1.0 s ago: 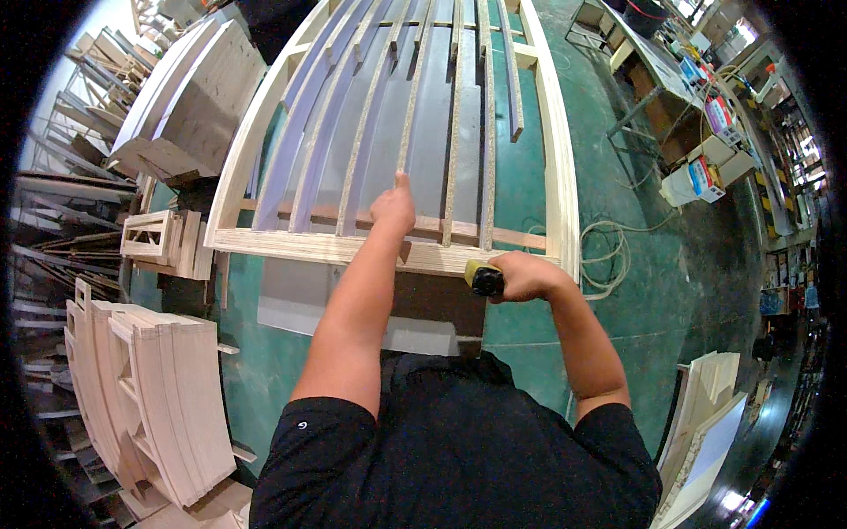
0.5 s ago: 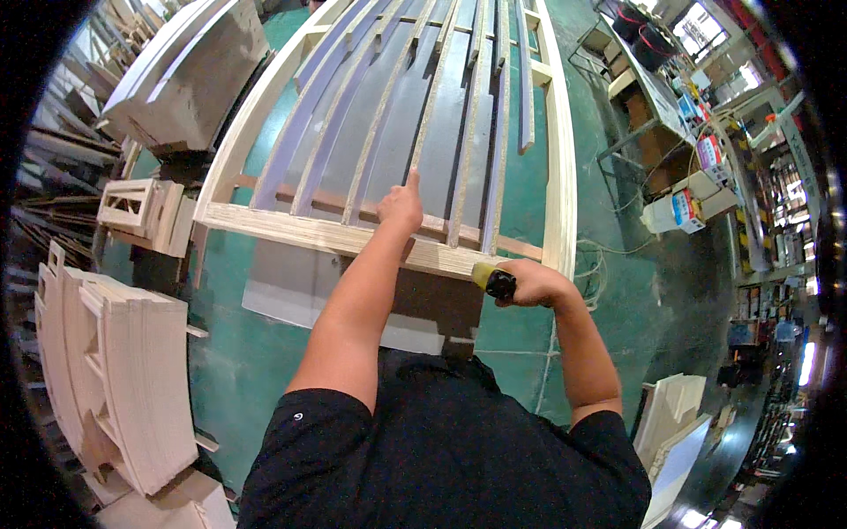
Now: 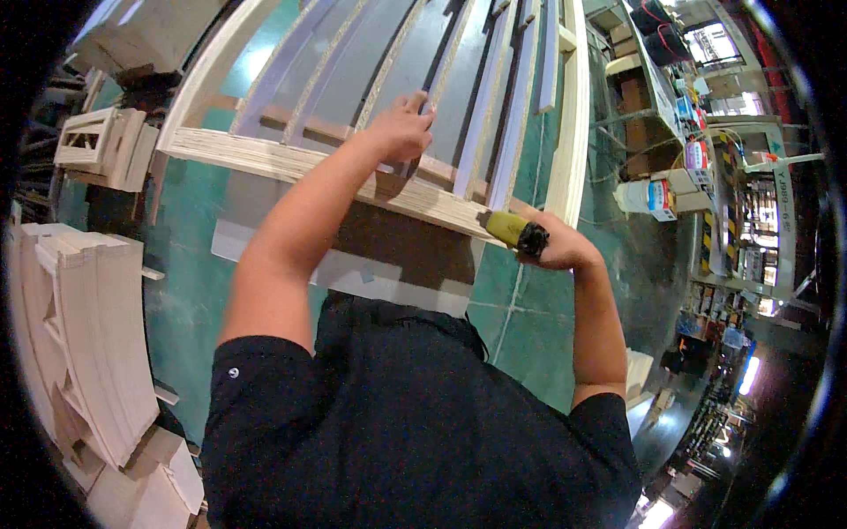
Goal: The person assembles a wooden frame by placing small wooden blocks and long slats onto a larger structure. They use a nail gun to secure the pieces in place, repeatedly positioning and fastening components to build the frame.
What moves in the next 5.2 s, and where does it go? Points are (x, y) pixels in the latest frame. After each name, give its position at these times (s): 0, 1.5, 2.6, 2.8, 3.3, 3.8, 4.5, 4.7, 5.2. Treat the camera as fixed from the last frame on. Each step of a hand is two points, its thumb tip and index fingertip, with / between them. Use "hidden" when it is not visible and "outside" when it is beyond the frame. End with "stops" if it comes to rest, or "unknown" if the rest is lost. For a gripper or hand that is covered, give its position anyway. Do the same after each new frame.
yellow and black nail gun: (516, 231) (453, 189) (457, 189) (458, 190) (461, 203) (434, 182) (391, 155) stops
long gray particleboard slat: (451, 46) (431, 106) (432, 105) (433, 106) (433, 80) stops
left hand: (426, 135)/(434, 111) (387, 211)/(430, 165) (388, 211)/(427, 166) (388, 212)/(429, 164) (344, 203)/(381, 134) (334, 196)/(368, 129) (343, 191)/(374, 128) stops
right hand: (522, 259)/(520, 240) (454, 209)/(448, 195) (457, 212)/(452, 195) (458, 211)/(455, 197) (464, 225)/(459, 207) (433, 210)/(434, 189) (394, 186)/(398, 163) (393, 184)/(396, 166) (394, 185)/(387, 166)

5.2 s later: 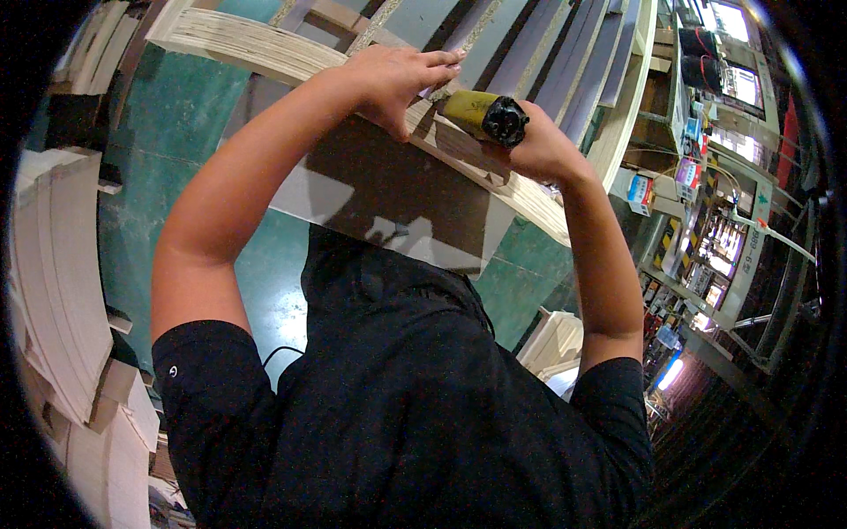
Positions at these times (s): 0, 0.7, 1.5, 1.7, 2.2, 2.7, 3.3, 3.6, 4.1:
yellow and black nail gun: (486, 116) (486, 126) (483, 112) (481, 112) (483, 113) (483, 112) (480, 143) (455, 142) (466, 157)
left hand: (395, 132)/(453, 69) (393, 132)/(454, 67) (394, 131)/(457, 68) (397, 127)/(457, 66) (395, 129)/(457, 66) (397, 128)/(458, 66) (388, 126)/(449, 67) (362, 92)/(385, 28) (322, 105)/(370, 41)
right hand: (482, 152)/(475, 124) (487, 158)/(483, 139) (480, 149)/(475, 124) (479, 150)/(475, 125) (477, 150)/(472, 125) (479, 150)/(473, 124) (486, 175)/(480, 149) (478, 171)/(469, 149) (471, 177)/(475, 159)

